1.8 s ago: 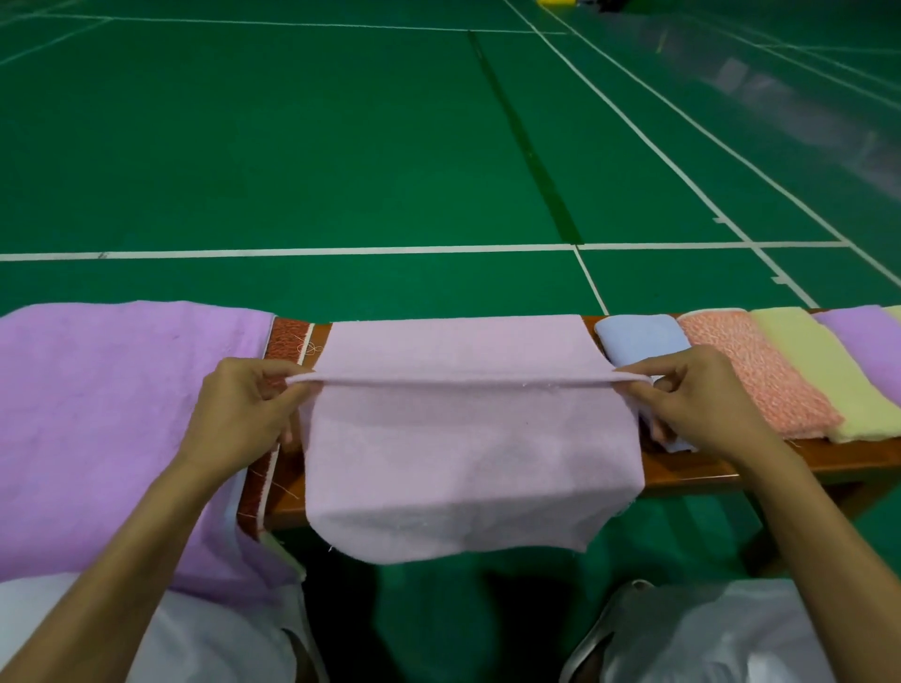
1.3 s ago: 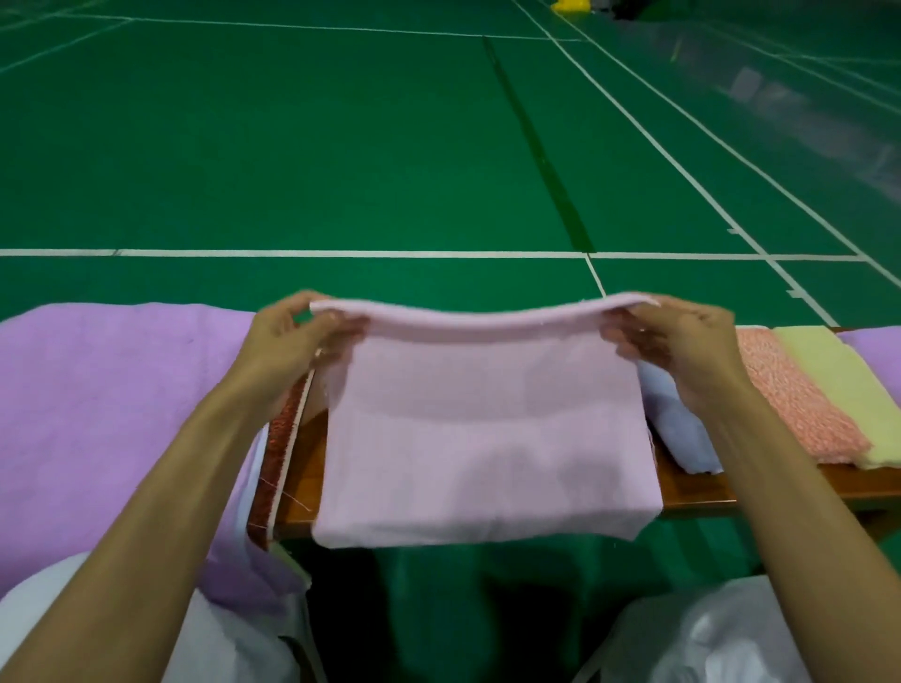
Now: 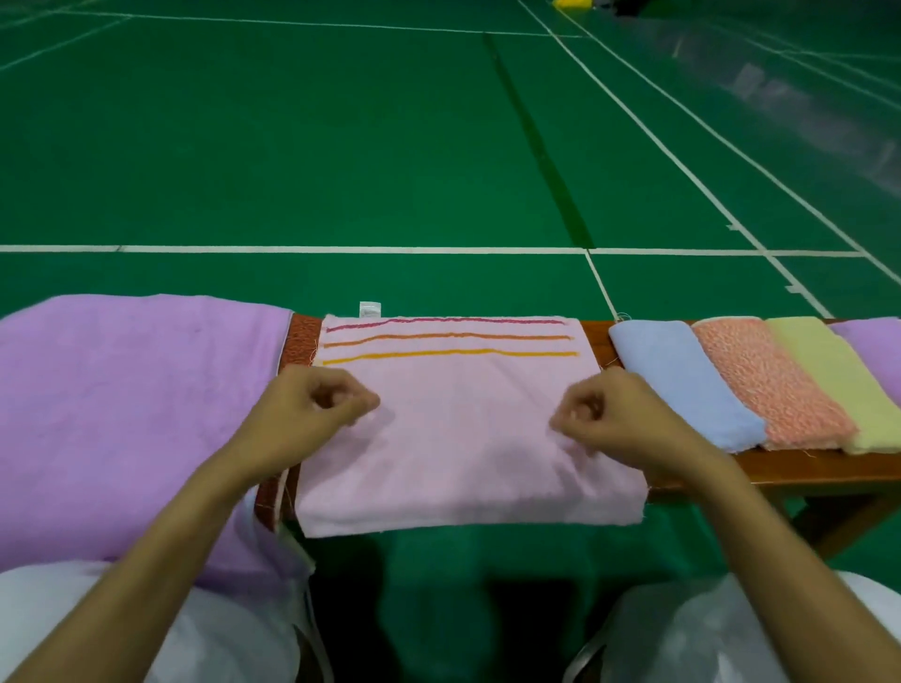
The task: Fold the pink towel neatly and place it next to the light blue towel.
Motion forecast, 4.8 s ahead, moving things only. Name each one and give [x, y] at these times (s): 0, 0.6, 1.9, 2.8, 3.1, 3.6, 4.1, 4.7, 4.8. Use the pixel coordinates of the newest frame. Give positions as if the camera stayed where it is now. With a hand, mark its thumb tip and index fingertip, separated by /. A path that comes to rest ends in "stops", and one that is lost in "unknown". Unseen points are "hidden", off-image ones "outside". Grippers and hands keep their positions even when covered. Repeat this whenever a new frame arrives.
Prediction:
pink striped towel: [465, 425] [465, 425] [480, 423] [495, 433] [489, 347] [479, 395] stops
left hand: [375, 396]/[375, 404] [392, 390]/[379, 344] [379, 374]/[372, 358] [345, 369]/[340, 351] [347, 294]/[351, 294] [333, 443]/[353, 432] [439, 368]/[437, 335] [417, 388]/[404, 339] [418, 389]/[403, 339]
right hand: [551, 418]/[556, 427] [535, 378]/[566, 335] [588, 374]/[600, 329] [638, 360]/[632, 348] [638, 296]/[633, 282] [652, 413]/[625, 416] [529, 360]/[534, 322] [538, 375]/[552, 336] [537, 375]/[550, 337]

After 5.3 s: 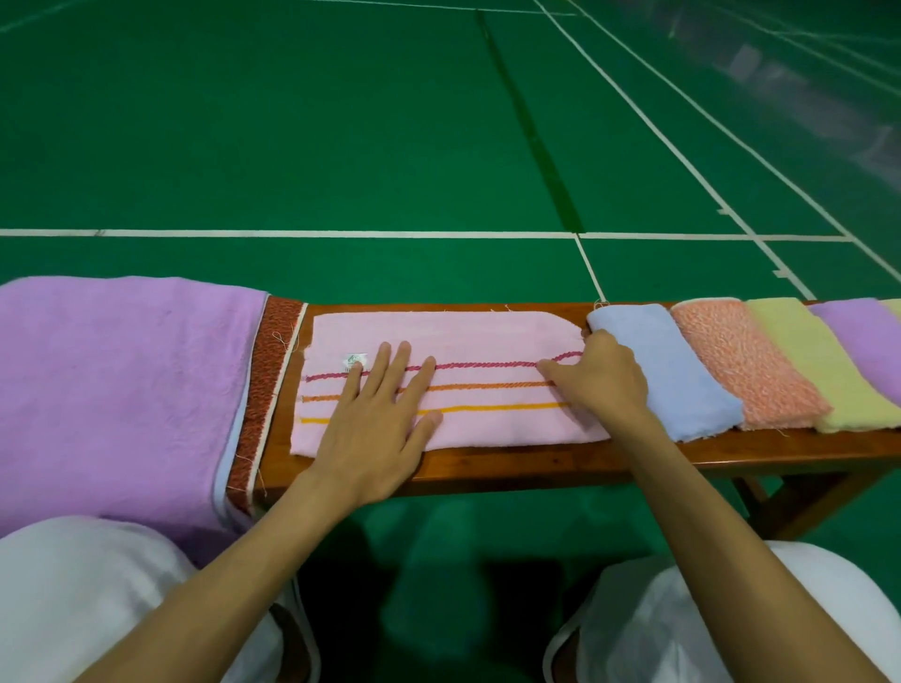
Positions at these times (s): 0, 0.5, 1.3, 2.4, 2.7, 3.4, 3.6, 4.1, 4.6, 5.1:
pink striped towel: [453, 382] [503, 388] [441, 387] [428, 387] [437, 415] [431, 389] stops
left hand: [437, 408]/[430, 353] [393, 348]/[413, 349] [393, 369]/[398, 342] [422, 430]/[418, 370] [383, 499]/[397, 413] [379, 366]/[376, 379] [375, 362]/[362, 389] [440, 434]/[439, 371] [412, 419]/[392, 363] [364, 370]/[333, 412]
right hand: [541, 356]/[574, 351] [607, 329]/[626, 289] [482, 357]/[514, 339] [435, 470]/[448, 372] [490, 497]/[465, 424] [500, 369]/[506, 403] [493, 362]/[504, 400] [453, 419]/[453, 365] [469, 403]/[476, 359] [493, 355]/[512, 370]

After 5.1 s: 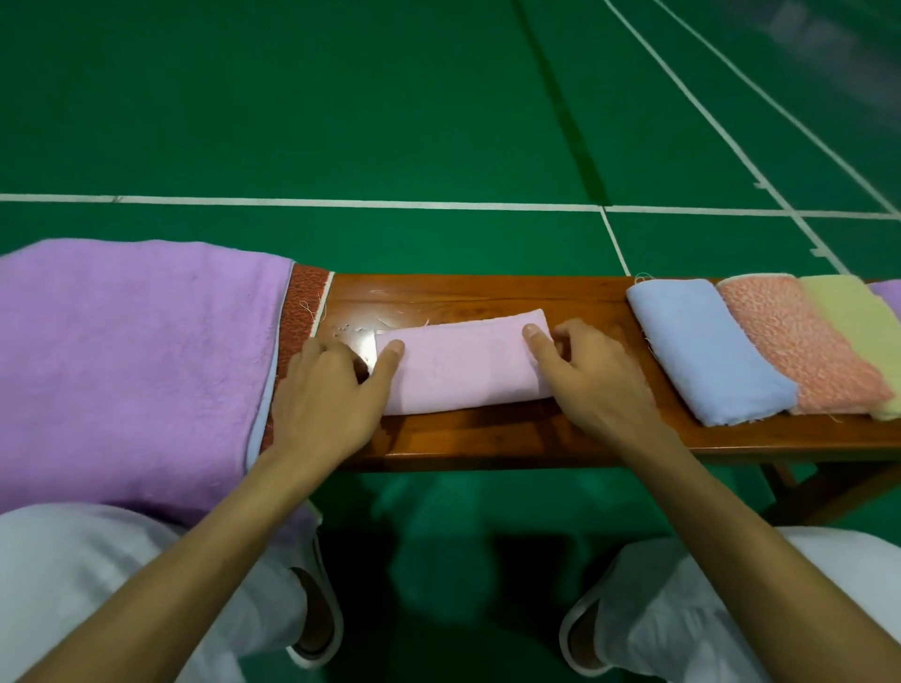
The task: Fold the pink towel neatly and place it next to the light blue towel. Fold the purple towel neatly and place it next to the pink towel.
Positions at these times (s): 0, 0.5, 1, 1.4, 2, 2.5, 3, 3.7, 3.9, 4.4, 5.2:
pink striped towel: [462, 365] [486, 345] [691, 315] outside outside outside stops
purple towel: [127, 373] [127, 373] [127, 373] [127, 373] [127, 373] [127, 373] [127, 373] [127, 373] [127, 373] [84, 408] [478, 381]
left hand: [398, 342]/[363, 385] [444, 335]/[434, 341] [658, 273]/[619, 269] outside/[871, 238] outside outside [846, 301]/[820, 238] [379, 314]/[355, 253] [221, 322]/[199, 271] outside [347, 317]/[346, 326]
right hand: [532, 329]/[548, 346] [547, 316]/[545, 314] [774, 321]/[781, 285] outside outside outside outside [387, 325]/[430, 252] [239, 348]/[282, 275] [254, 333]/[259, 335] [617, 282]/[618, 279]

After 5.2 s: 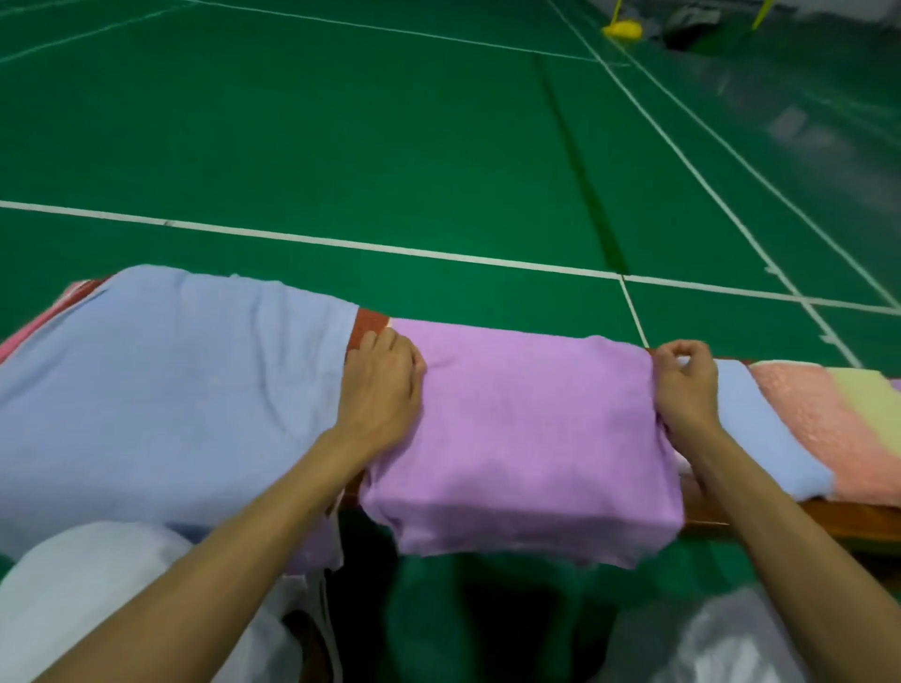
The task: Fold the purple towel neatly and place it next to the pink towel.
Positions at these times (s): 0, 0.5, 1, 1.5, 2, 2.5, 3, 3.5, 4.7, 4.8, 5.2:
purple towel: [528, 437] [536, 441] [536, 441] [533, 445] [541, 441] [552, 440] [552, 427] [585, 290] [526, 432] stops
left hand: [408, 363]/[407, 370] [491, 409]/[473, 354] [474, 410]/[451, 348] [424, 405]/[403, 411] [428, 397]/[437, 358] [399, 385]/[403, 368] [416, 331]/[420, 331] [404, 276]/[413, 273] [505, 391]/[494, 360] [523, 395]/[512, 352] [464, 391]/[454, 344]
right hand: [660, 355]/[661, 353] [592, 395]/[613, 345] [582, 393]/[593, 359] [641, 419]/[655, 417] [658, 432]/[651, 376] [705, 430]/[707, 404] [679, 337]/[677, 341] [744, 297]/[753, 301] [572, 388]/[573, 377] [530, 396]/[535, 359] [585, 400]/[601, 359]

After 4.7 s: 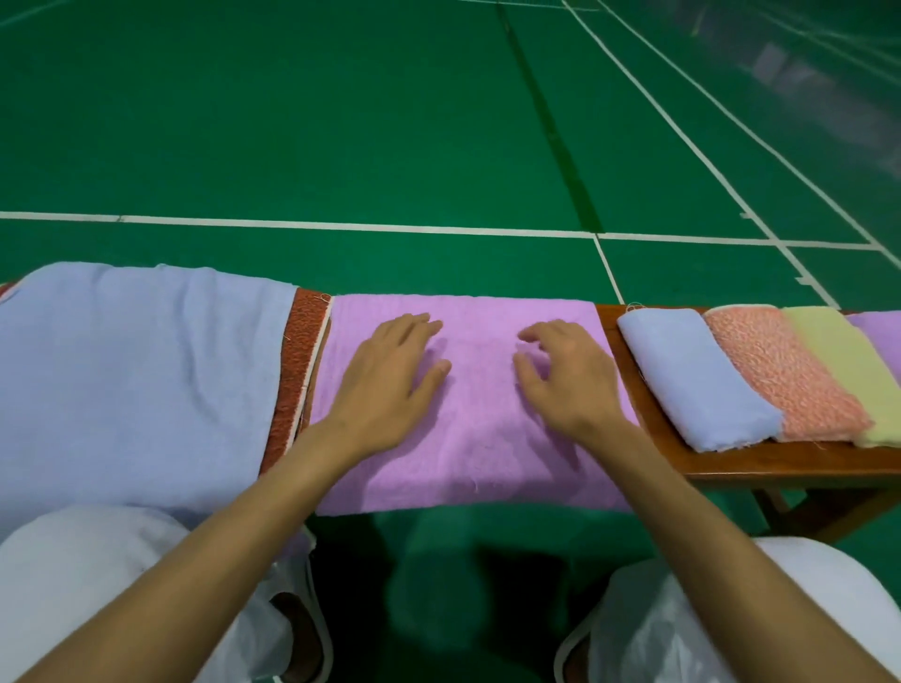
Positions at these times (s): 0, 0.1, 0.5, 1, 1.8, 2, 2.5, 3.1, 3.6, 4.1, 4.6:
purple towel: [476, 401] [476, 401] [476, 401] [476, 401] [487, 401] [489, 400] [487, 408] [512, 272] [488, 398] stops
left hand: [444, 361]/[437, 331] [464, 364]/[455, 321] [407, 365]/[396, 318] [396, 357]/[381, 321] [357, 342]/[348, 352] [355, 346]/[353, 309] [340, 348]/[338, 335] [324, 293]/[322, 277] [362, 346]/[356, 367] [464, 399]/[438, 336] [448, 381]/[409, 321]
right hand: [518, 352]/[520, 341] [474, 364]/[481, 325] [533, 363]/[551, 320] [553, 349]/[569, 319] [606, 341]/[607, 342] [612, 356]/[607, 309] [637, 366]/[634, 361] [699, 288]/[705, 270] [651, 362]/[637, 341] [499, 389]/[502, 338] [574, 365]/[613, 342]

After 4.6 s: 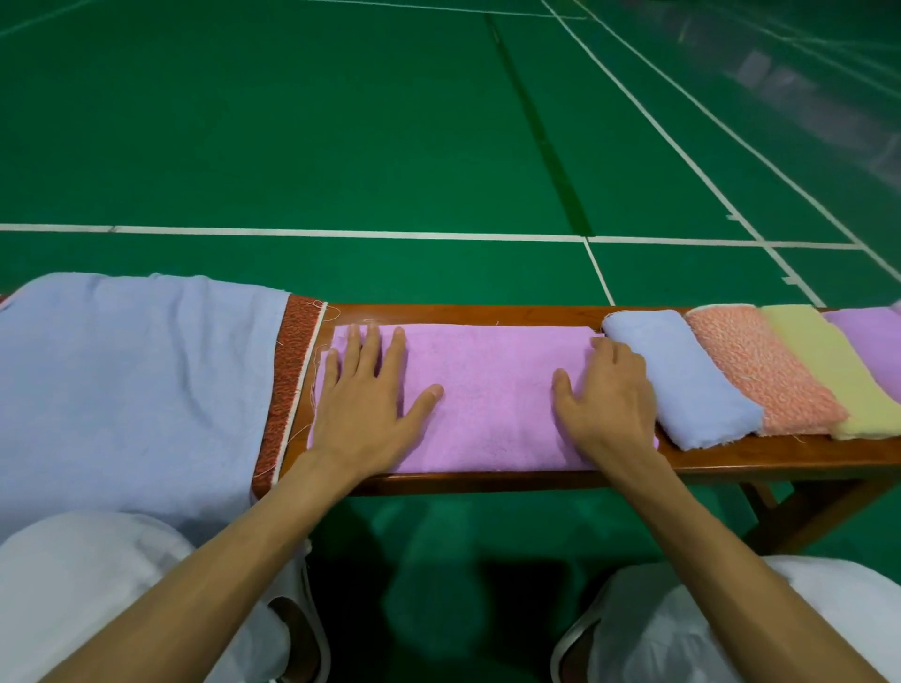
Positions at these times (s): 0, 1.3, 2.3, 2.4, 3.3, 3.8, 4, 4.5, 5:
purple towel: [481, 397] [454, 415] [461, 403] [461, 403] [473, 414] [470, 387] [469, 380] [477, 378] [477, 378]
left hand: [437, 383]/[399, 325] [434, 333]/[449, 358] [471, 433]/[462, 362] [471, 447]/[461, 372] [426, 475]/[442, 425] [414, 373]/[414, 373] [410, 356]/[403, 367] [462, 370]/[454, 317] [441, 386]/[433, 347]
right hand: [561, 365]/[598, 342] [433, 358]/[444, 263] [474, 420]/[475, 349] [477, 422]/[468, 364] [534, 483]/[516, 422] [531, 361]/[543, 395] [524, 340]/[547, 387] [516, 341]/[534, 315] [519, 382]/[519, 343]

